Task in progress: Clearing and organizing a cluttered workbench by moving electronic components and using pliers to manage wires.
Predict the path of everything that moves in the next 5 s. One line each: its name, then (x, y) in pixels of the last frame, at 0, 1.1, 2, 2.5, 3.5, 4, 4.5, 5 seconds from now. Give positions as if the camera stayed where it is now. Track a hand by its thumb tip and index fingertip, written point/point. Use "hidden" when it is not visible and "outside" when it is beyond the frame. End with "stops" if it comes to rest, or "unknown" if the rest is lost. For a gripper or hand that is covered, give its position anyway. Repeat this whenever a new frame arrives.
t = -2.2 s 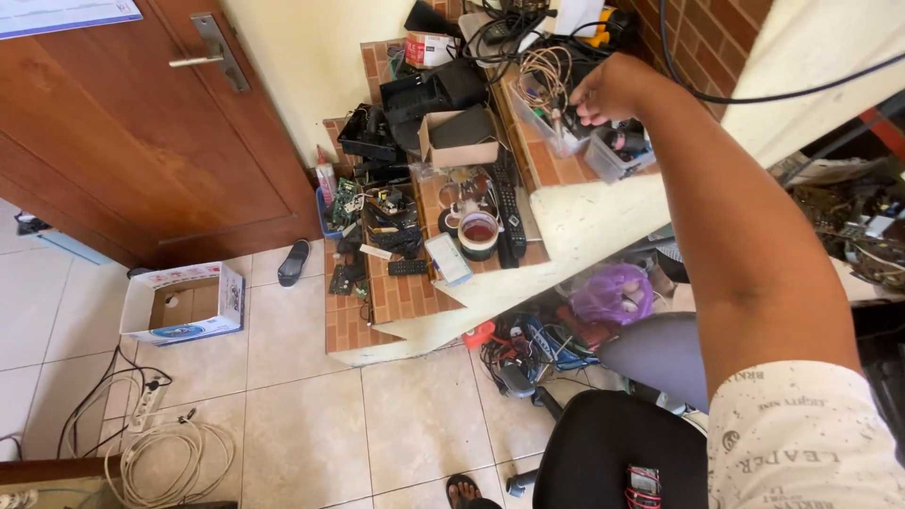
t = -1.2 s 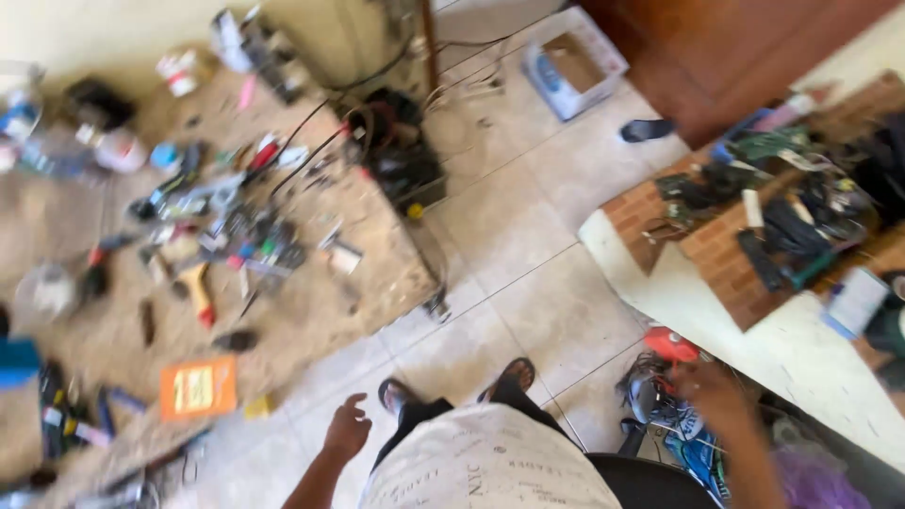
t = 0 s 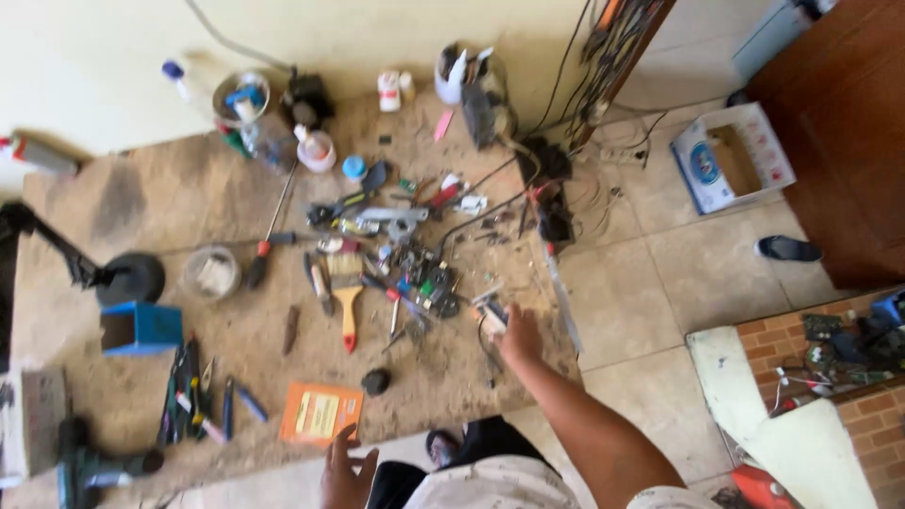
orange and white plastic card: (492, 314) (529, 277) (544, 319) (437, 318) (508, 232) (475, 251) (438, 271) (451, 270)
black round part: (376, 380) (362, 370) (308, 361) stops
orange booklet: (321, 414) (321, 414) (321, 414) (321, 414) (304, 393) (316, 400) stops
left hand: (376, 448)/(355, 425) (363, 384)/(359, 362) (313, 374)/(301, 357) (314, 372)/(300, 352) (362, 378)/(359, 355) (350, 413)/(350, 395) (350, 398)/(348, 380) (344, 410)/(340, 393)
right hand: (494, 334)/(505, 313) (517, 294)/(521, 280) (531, 333)/(533, 316) (433, 327)/(431, 308) (514, 251)/(516, 231) (518, 231)/(515, 233) (439, 256)/(443, 265) (506, 203)/(502, 210)

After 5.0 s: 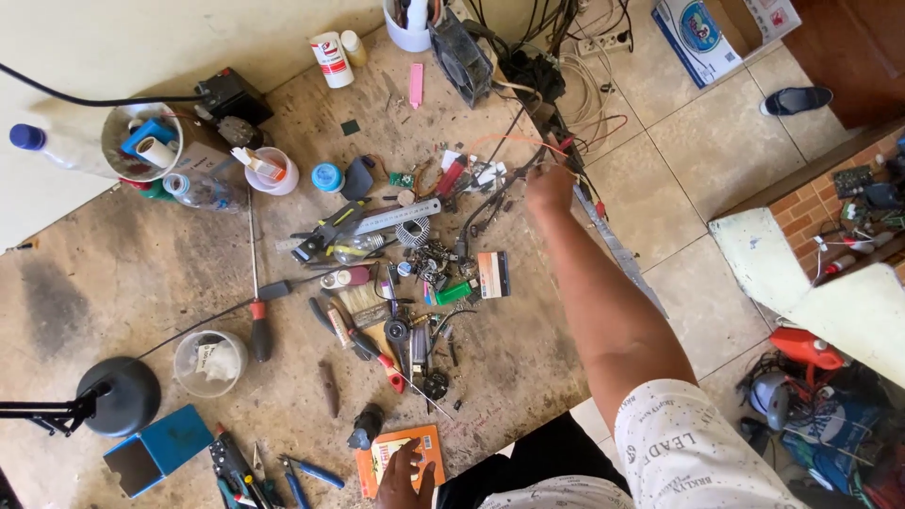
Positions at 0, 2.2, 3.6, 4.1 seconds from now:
left hand: (433, 459)/(420, 440) outside outside outside

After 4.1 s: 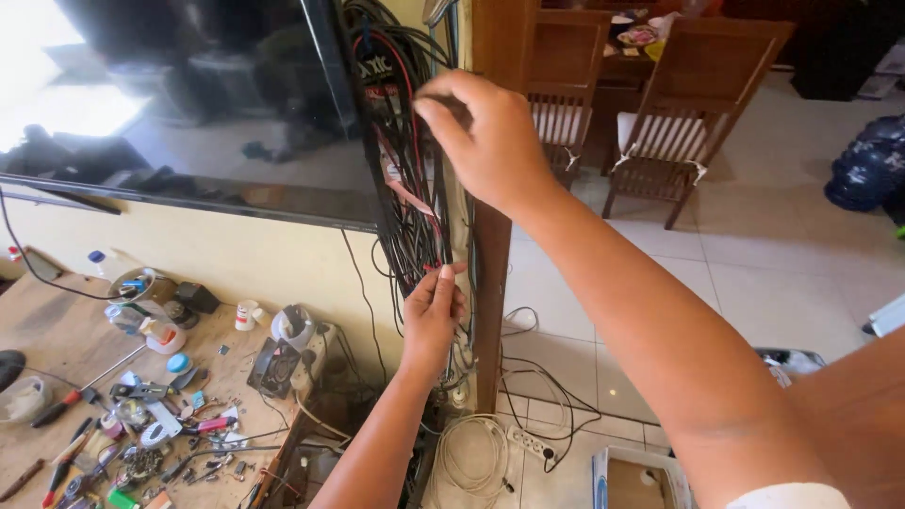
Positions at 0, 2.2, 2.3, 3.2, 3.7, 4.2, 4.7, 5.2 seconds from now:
orange and white plastic card: (158, 500) (158, 500) (158, 500) (158, 500) outside outside outside (143, 508)
right hand: (422, 101)/(418, 98) outside outside outside outside outside outside (151, 484)/(156, 490)

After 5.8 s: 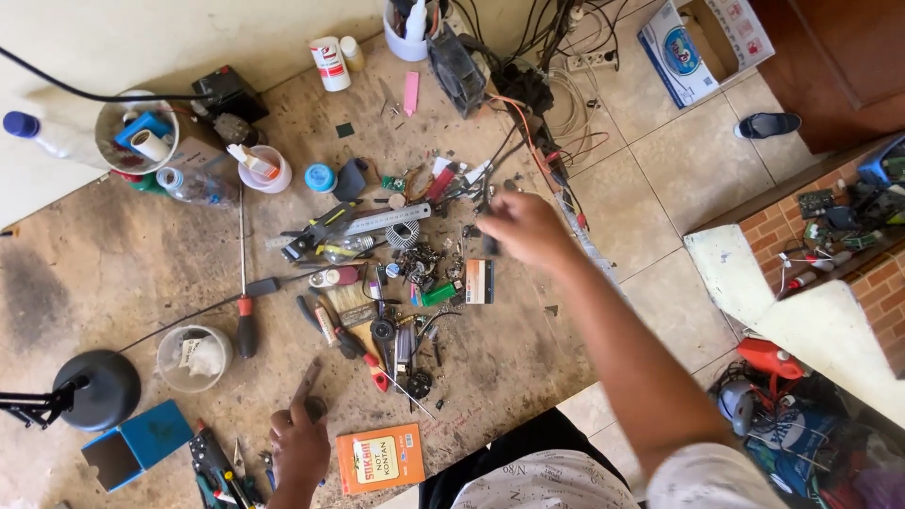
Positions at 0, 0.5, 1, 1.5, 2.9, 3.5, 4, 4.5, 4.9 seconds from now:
steel ruler: (382, 219) (382, 219) (382, 219) (382, 219) (382, 219) (382, 219) (382, 219) (382, 219) (361, 230)
thick black power cord: (498, 170) (588, 200) (563, 185) (569, 196) (584, 200) (568, 173) stops
right hand: (485, 222)/(492, 232) (630, 233)/(626, 221) (537, 166)/(546, 154) (547, 181)/(566, 170) (551, 188)/(565, 174) (520, 131)/(527, 132) (506, 164)/(478, 156) (468, 192)/(461, 175) (379, 246)/(380, 214)

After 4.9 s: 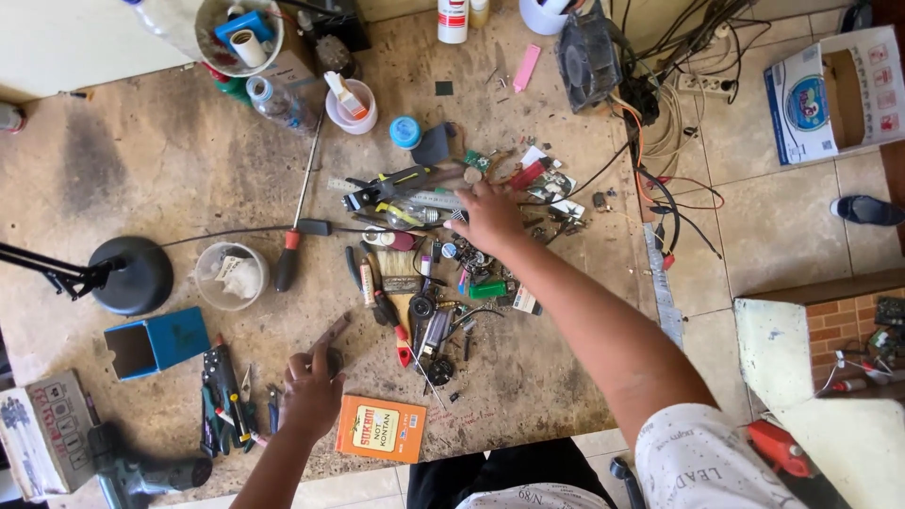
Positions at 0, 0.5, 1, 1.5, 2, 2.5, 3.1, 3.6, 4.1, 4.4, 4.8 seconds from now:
steel ruler: (431, 199) (410, 234) (509, 261) (615, 293) (627, 237) (629, 203) (473, 247) (599, 292) (565, 308) (608, 286) (587, 160)
black lamp cord with switch: (314, 226) (314, 226) (314, 226) (314, 226) (314, 225) (315, 225) (323, 230) (325, 232) (325, 231) (319, 233) (313, 250)
left hand: (342, 377)/(324, 338) (342, 376)/(328, 339) (344, 374)/(329, 335) (441, 299)/(426, 268) (434, 257)/(433, 244) (440, 239)/(442, 231) (392, 256)/(392, 250) (396, 267)/(394, 258) (392, 268)/(390, 260) (376, 262)/(377, 254) (400, 261)/(402, 245)
right hand: (447, 223)/(457, 189) (432, 251)/(437, 242) (552, 343)/(551, 344) (615, 343)/(626, 338) (620, 278)/(630, 253) (610, 238)/(618, 212) (498, 288)/(494, 261) (624, 327)/(626, 305) (591, 354)/(582, 320) (594, 324)/(605, 303) (581, 199)/(587, 177)

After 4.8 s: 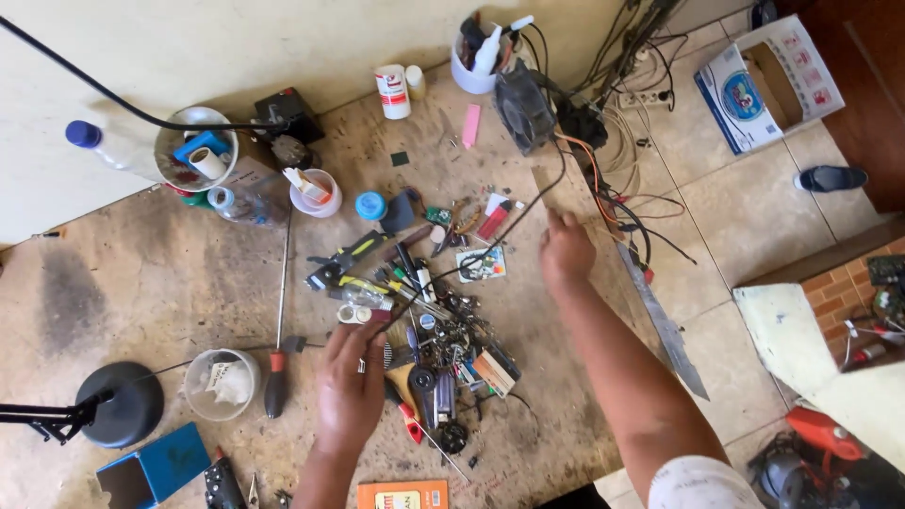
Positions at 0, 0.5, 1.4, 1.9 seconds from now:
steel ruler: (546, 195) (487, 202) (457, 109) hidden
black lamp cord with switch: (291, 344) (278, 327) (293, 326) (287, 327)
white bottle with red label: (393, 92) (393, 92) (393, 92) (332, 132)
small yellowish bottle: (416, 82) (416, 82) (416, 82) (367, 135)
left hand: (378, 338)/(378, 320) (365, 310)/(367, 297) (387, 254)/(371, 241) (343, 206)/(279, 193)
right hand: (549, 232)/(550, 211) (486, 206)/(486, 216) (464, 153)/(465, 131) (437, 130)/(438, 111)

